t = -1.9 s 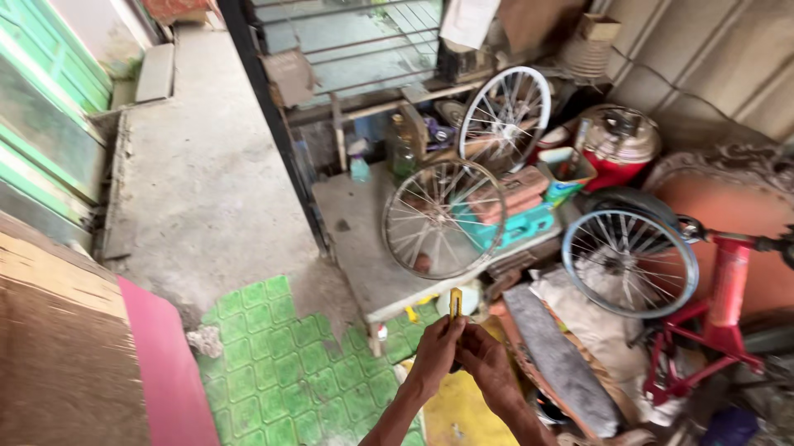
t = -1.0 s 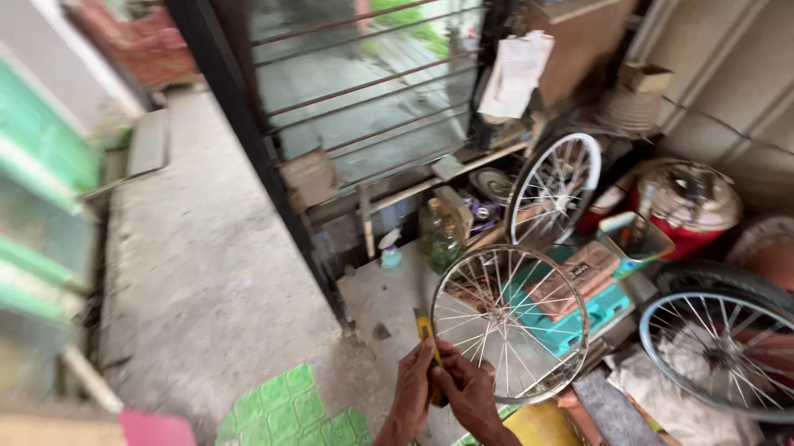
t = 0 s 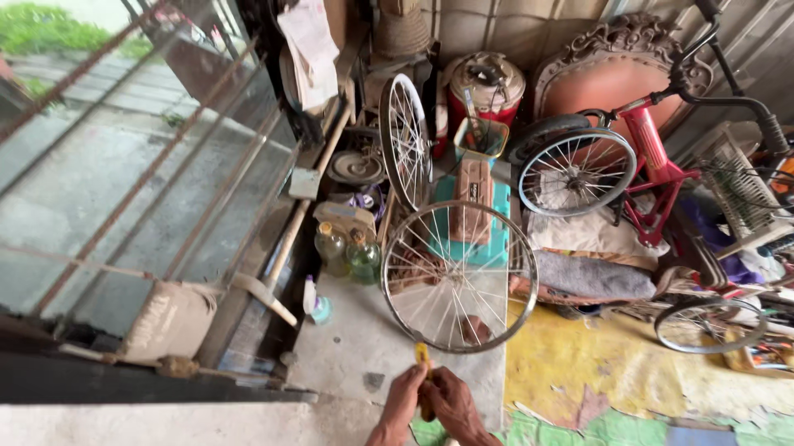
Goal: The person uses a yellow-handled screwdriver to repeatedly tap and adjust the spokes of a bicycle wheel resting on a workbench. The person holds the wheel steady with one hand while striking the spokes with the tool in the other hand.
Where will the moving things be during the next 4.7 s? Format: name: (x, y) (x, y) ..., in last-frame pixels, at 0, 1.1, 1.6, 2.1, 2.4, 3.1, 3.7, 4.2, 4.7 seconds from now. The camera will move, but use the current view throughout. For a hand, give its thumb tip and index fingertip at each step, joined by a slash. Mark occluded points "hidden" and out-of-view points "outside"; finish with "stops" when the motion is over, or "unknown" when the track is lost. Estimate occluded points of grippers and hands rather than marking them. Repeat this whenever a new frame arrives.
yellow-handled tool: (423, 364) (528, 239) (546, 279) (529, 325) (524, 335) (514, 357) (529, 362) (552, 347) (533, 353)
rusty spoked bicycle wheel: (459, 278) (455, 269) (460, 284) (451, 318) (451, 322) (466, 326) stops
left hand: (427, 359)/(437, 364) (422, 328)/(425, 332) (432, 303)/(431, 302) (476, 318)/(474, 281) (474, 316)/(466, 301) (505, 320)/(494, 296) stops
right hand: (425, 381)/(424, 382) (508, 243)/(522, 237) (523, 282)/(531, 272) (514, 323)/(518, 299) (521, 364)/(544, 352) (519, 364)/(521, 343) (531, 360)/(527, 345) (544, 360)/(542, 346) (536, 359)/(536, 342)

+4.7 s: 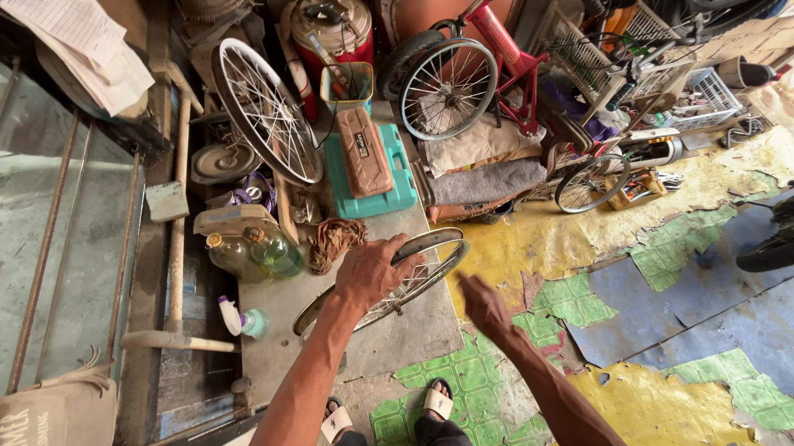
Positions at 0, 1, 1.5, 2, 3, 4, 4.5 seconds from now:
yellow-handled tool: (459, 278) (472, 268) (466, 282) (457, 284) (449, 294) (443, 293) (453, 288)
left hand: (423, 259)/(407, 239) (434, 264)/(416, 246) (432, 263)/(416, 246) (433, 263)/(416, 245) (430, 266)/(413, 244) (422, 265)/(407, 241) (437, 272)/(419, 250)
right hand: (464, 281)/(458, 267) (474, 283)/(472, 276) (470, 287)/(465, 270) (467, 288)/(464, 273) (450, 307)/(443, 292) (445, 302)/(446, 307) (462, 290)/(460, 287)

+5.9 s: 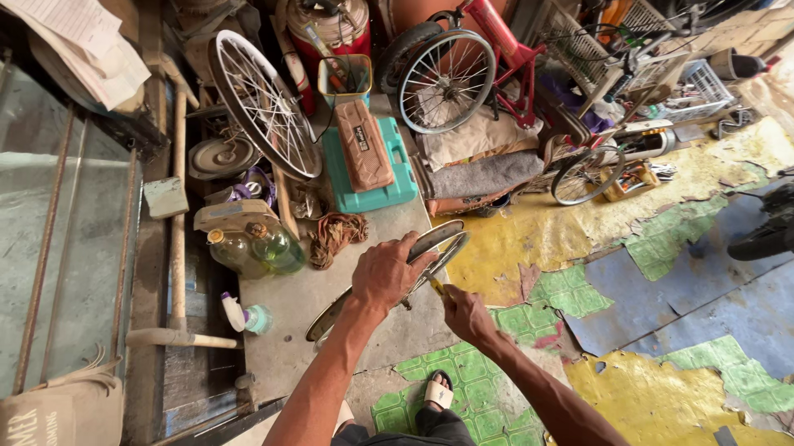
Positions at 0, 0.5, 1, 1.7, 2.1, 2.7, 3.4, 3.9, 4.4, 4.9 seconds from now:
yellow-handled tool: (438, 287) (435, 290) (432, 289) (422, 298) (422, 296) (418, 299) (432, 292) (424, 292) (429, 280) (442, 266)
left hand: (435, 255)/(416, 236) (434, 254)/(417, 236) (424, 251)/(408, 233) (421, 248)/(405, 235) (418, 248)/(401, 226) (416, 247)/(398, 225) (427, 257)/(409, 237) (411, 250)/(391, 228) (398, 248)/(376, 225) (391, 253)/(371, 229)
right hand: (443, 287)/(441, 290) (441, 297)/(440, 290) (438, 300)/(426, 286) (426, 303)/(418, 302) (427, 302)/(417, 299) (426, 301)/(420, 302) (438, 296)/(423, 294) (427, 299)/(425, 290) (437, 287)/(426, 279) (447, 270)/(434, 262)

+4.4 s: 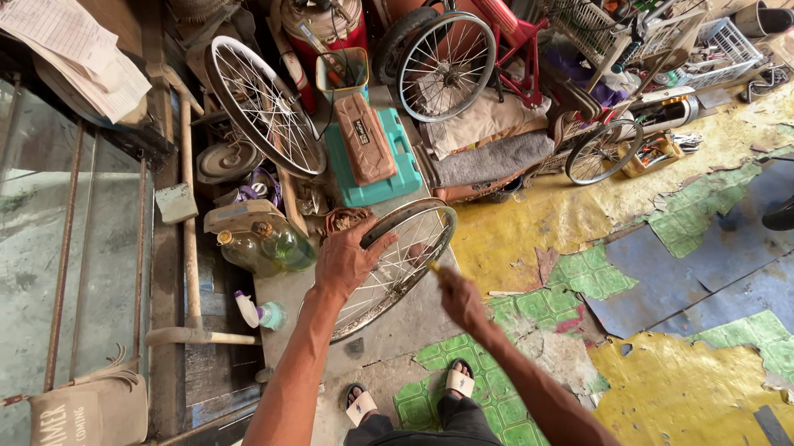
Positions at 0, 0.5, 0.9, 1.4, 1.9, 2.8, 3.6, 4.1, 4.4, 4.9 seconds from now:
yellow-handled tool: (435, 269) (448, 254) (437, 261) (441, 265) (424, 281) (410, 265) (410, 267) (411, 269) (416, 266) (416, 276)
rusty spoked bicycle wheel: (378, 270) (380, 270) (380, 270) (367, 274) (393, 263) (394, 270) (394, 270) (389, 272) stops
left hand: (398, 239)/(376, 218) (392, 244)/(372, 222) (385, 245)/(365, 223) (405, 236)/(386, 212) (381, 255)/(364, 234) (401, 232)/(386, 216) (405, 233)/(387, 218) (395, 239)/(382, 220) (392, 239)/(380, 220) (389, 241)/(378, 223)
right hand: (444, 276)/(432, 269) (453, 258)/(440, 250) (447, 262)/(433, 255) (439, 265)/(435, 274) (422, 270)/(416, 277) (408, 262)/(407, 250) (407, 266)/(404, 259) (410, 264)/(400, 268) (414, 258)/(412, 279) (415, 271)/(408, 284)

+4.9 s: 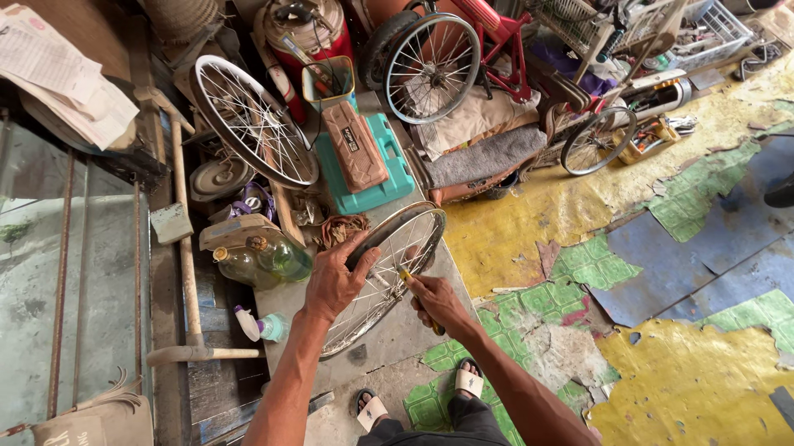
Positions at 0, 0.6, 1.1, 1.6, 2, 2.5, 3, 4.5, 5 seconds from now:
yellow-handled tool: (411, 282) (404, 274) (424, 244) (415, 255) (414, 264) (412, 262) (413, 268) (420, 270) (403, 290)
right hand: (409, 278)/(403, 291) (407, 277)/(398, 270) (433, 250)/(419, 238) (426, 259)/(408, 251) (426, 266)/(407, 257) (427, 272)/(407, 257) (424, 276)/(403, 263) (425, 278)/(413, 261) (404, 298)/(402, 279)

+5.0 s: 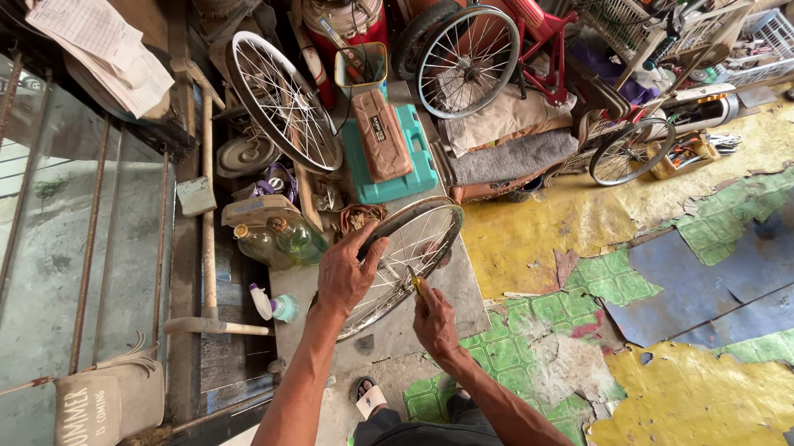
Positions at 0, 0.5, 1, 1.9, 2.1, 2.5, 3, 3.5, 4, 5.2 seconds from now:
yellow-handled tool: (418, 285) (415, 302) (420, 286) (423, 290) (423, 289) (432, 286) (437, 270) (435, 271) (432, 267) (433, 275)
rusty spoked bicycle wheel: (387, 268) (391, 269) (392, 269) (400, 267) (404, 266) (394, 270) (394, 265) stops
left hand: (386, 241)/(375, 222) (387, 244)/(374, 224) (397, 246)/(383, 228) (405, 249)/(388, 232) (407, 247)/(389, 231) (403, 243)/(391, 225) (401, 242)/(394, 221) (395, 241)/(387, 221) (391, 239)/(382, 219) (397, 233)/(384, 216)
right hand: (418, 293)/(418, 274) (413, 300)/(411, 289) (417, 294)/(417, 280) (420, 294)/(421, 289) (420, 291)/(419, 287) (434, 290)/(427, 280) (444, 280)/(432, 268) (443, 283)/(432, 271) (439, 280)/(427, 269) (442, 286)/(429, 270)

